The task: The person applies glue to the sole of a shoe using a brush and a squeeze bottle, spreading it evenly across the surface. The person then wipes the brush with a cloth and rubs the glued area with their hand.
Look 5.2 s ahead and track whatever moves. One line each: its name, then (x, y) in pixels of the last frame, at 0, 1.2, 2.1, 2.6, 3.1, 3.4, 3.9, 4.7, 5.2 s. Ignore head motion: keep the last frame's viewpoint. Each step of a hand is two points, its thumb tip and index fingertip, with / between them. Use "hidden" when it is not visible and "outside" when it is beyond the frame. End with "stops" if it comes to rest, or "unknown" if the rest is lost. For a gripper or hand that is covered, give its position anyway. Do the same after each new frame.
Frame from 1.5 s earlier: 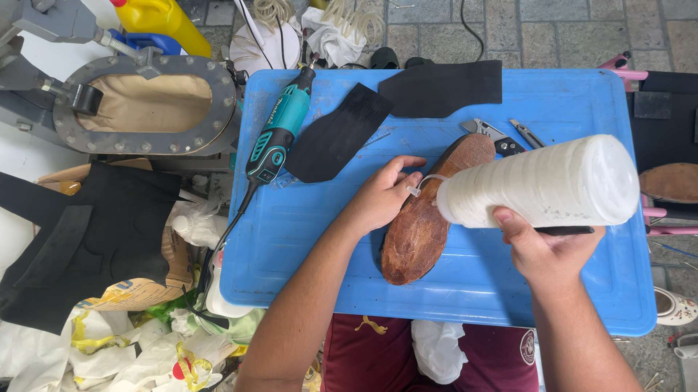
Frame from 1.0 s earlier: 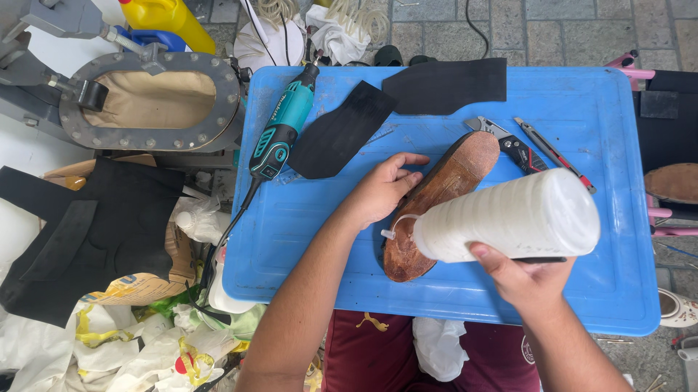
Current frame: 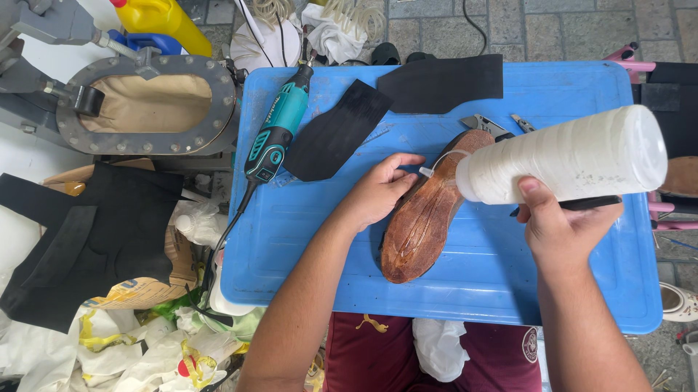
white squeeze bottle: (558, 159) (567, 149) (621, 71) stops
black brush: (578, 204) (551, 206) (598, 143) (565, 169) (546, 201) (538, 199) (470, 201) (427, 273) (436, 283)
left hand: (415, 176)/(425, 162) (416, 175)/(426, 166) (418, 164)/(419, 163) (412, 160)/(418, 162) stops
right hand: (527, 177)/(546, 166) (559, 167)/(542, 157) (658, 101)/(546, 113) (627, 140)/(578, 152) (536, 194)/(553, 179) (511, 195)/(518, 182) (462, 205)/(471, 186) (415, 273)/(423, 251) (432, 279)/(429, 259)

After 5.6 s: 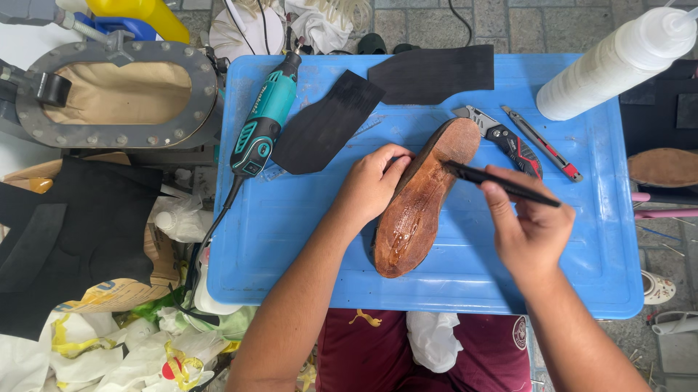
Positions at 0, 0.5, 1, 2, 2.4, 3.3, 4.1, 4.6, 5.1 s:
black brush: (501, 183) (494, 188) (409, 295) (449, 244) (466, 223) (421, 214) (435, 191) (408, 272) (479, 197)
right hand: (487, 186)/(493, 170) (481, 194)/(485, 180) (415, 300)/(401, 273) (439, 255)/(437, 239) (456, 233)/(453, 215) (422, 229)/(425, 218) (432, 204)/(456, 193) (409, 268)/(421, 261) (462, 201)/(478, 202)

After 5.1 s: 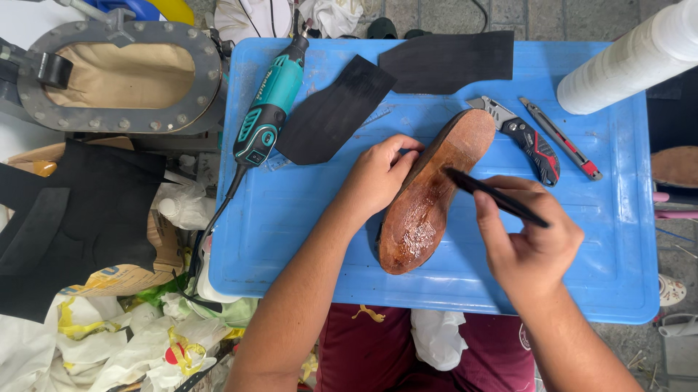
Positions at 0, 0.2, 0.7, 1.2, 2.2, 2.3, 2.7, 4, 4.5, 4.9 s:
black brush: (495, 196) (442, 214) (502, 173) (496, 199) (447, 165) (439, 169) (383, 178) (413, 191) (386, 183) (412, 188)
shoe with brown sole: (433, 192) (431, 195) (433, 192) (434, 193) (419, 211) (416, 208) (410, 218) (425, 234) (427, 244) (425, 250)
left hand: (414, 155)/(418, 149) (414, 156)/(419, 150) (414, 155)/(419, 151) (412, 158)/(416, 153) (376, 265)/(355, 165) (371, 262)/(358, 161) (367, 264)/(357, 163) (354, 260)/(374, 169) (354, 263)/(378, 178) (349, 262)/(382, 179)
right hand: (477, 199)/(494, 202) (441, 226)/(448, 215) (489, 176)/(507, 169) (480, 204)/(491, 199) (450, 177)/(445, 148) (447, 180)/(437, 151) (389, 184)/(379, 164) (418, 195)/(410, 178) (392, 193)/(386, 171) (424, 195)/(411, 173)

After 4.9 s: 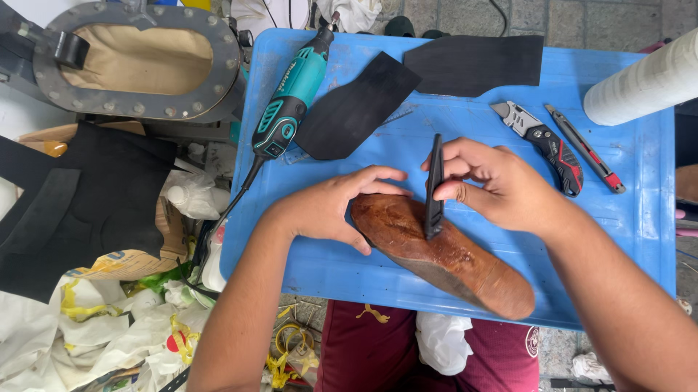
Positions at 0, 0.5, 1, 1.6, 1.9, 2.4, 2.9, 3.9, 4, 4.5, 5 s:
black brush: (434, 186) (540, 190) (504, 212) (481, 227) (463, 234) (469, 235) (491, 237) (545, 190) (559, 190) (550, 161) (530, 177)
shoe with brown sole: (442, 250) (453, 226) (439, 227) (422, 224) (422, 223) (425, 223) (428, 220) (425, 219) stops
left hand: (363, 256)/(403, 175) (397, 156)/(435, 132) (451, 137)/(467, 140) (466, 146)/(470, 151) (460, 143)/(458, 146) (402, 290)/(356, 220) (396, 285)/(365, 222) (399, 284)/(366, 218) (399, 282)/(365, 215) stops
right hand: (445, 194)/(435, 171) (537, 200)/(563, 181) (498, 228)/(525, 209) (486, 233)/(509, 224) (465, 235)/(489, 231) (465, 239)/(492, 236) (487, 240)/(518, 237) (539, 190)/(568, 192) (550, 191)/(574, 188) (542, 158)/(567, 157) (540, 174)/(551, 170)

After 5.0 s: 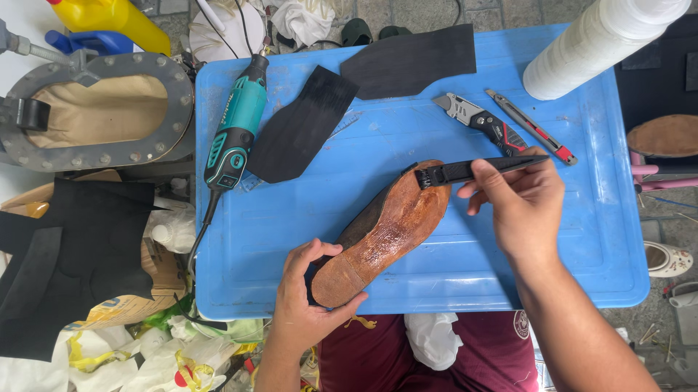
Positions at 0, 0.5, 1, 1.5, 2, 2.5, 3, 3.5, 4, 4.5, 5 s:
black brush: (480, 169) (485, 181) (488, 181) (443, 214) (409, 268) (419, 304) (420, 267) (428, 295) (436, 260) (452, 271) (464, 285)
right hand: (488, 164)/(499, 158) (480, 194)/(483, 177) (489, 191)/(486, 177) (451, 230)/(444, 207) (417, 277)/(408, 258) (421, 300)/(404, 279) (423, 278)/(408, 260) (413, 290)/(404, 274) (444, 275)/(431, 258) (461, 282)/(443, 262) (452, 276)/(443, 262)

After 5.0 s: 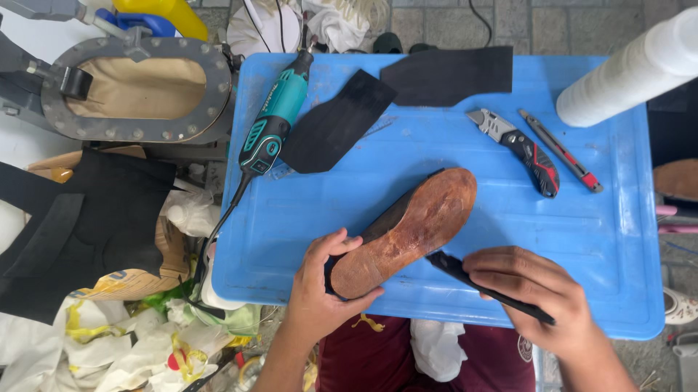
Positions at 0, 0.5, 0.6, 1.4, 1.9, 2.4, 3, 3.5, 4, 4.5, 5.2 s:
black brush: (489, 289) (445, 272) (466, 285) (426, 295) (434, 265) (521, 263) (590, 224) (512, 255) (492, 250) (471, 245) (468, 236)
shoe with brown sole: (402, 232) (402, 230) (402, 231) (403, 230) (405, 230) (404, 230) (419, 238) (415, 234) (404, 230) (405, 232) (400, 228)
left hand: (383, 288)/(343, 230) (382, 289)/(342, 228) (381, 290)/(344, 230) (383, 289)/(346, 232) (383, 292)/(343, 231) (381, 289)/(337, 227) (386, 294)/(368, 226) (386, 297)/(405, 227) (384, 297)/(388, 231) (381, 304)/(383, 237) (353, 298)/(358, 226)
right hand: (475, 279)/(470, 264) (461, 289)/(445, 271) (457, 279)/(446, 266) (426, 294)/(418, 276) (441, 287)/(431, 270) (513, 264)/(501, 252) (590, 224)/(578, 222) (508, 236)/(494, 242) (458, 266)/(477, 247) (422, 269)/(462, 202) (415, 259)/(456, 194)

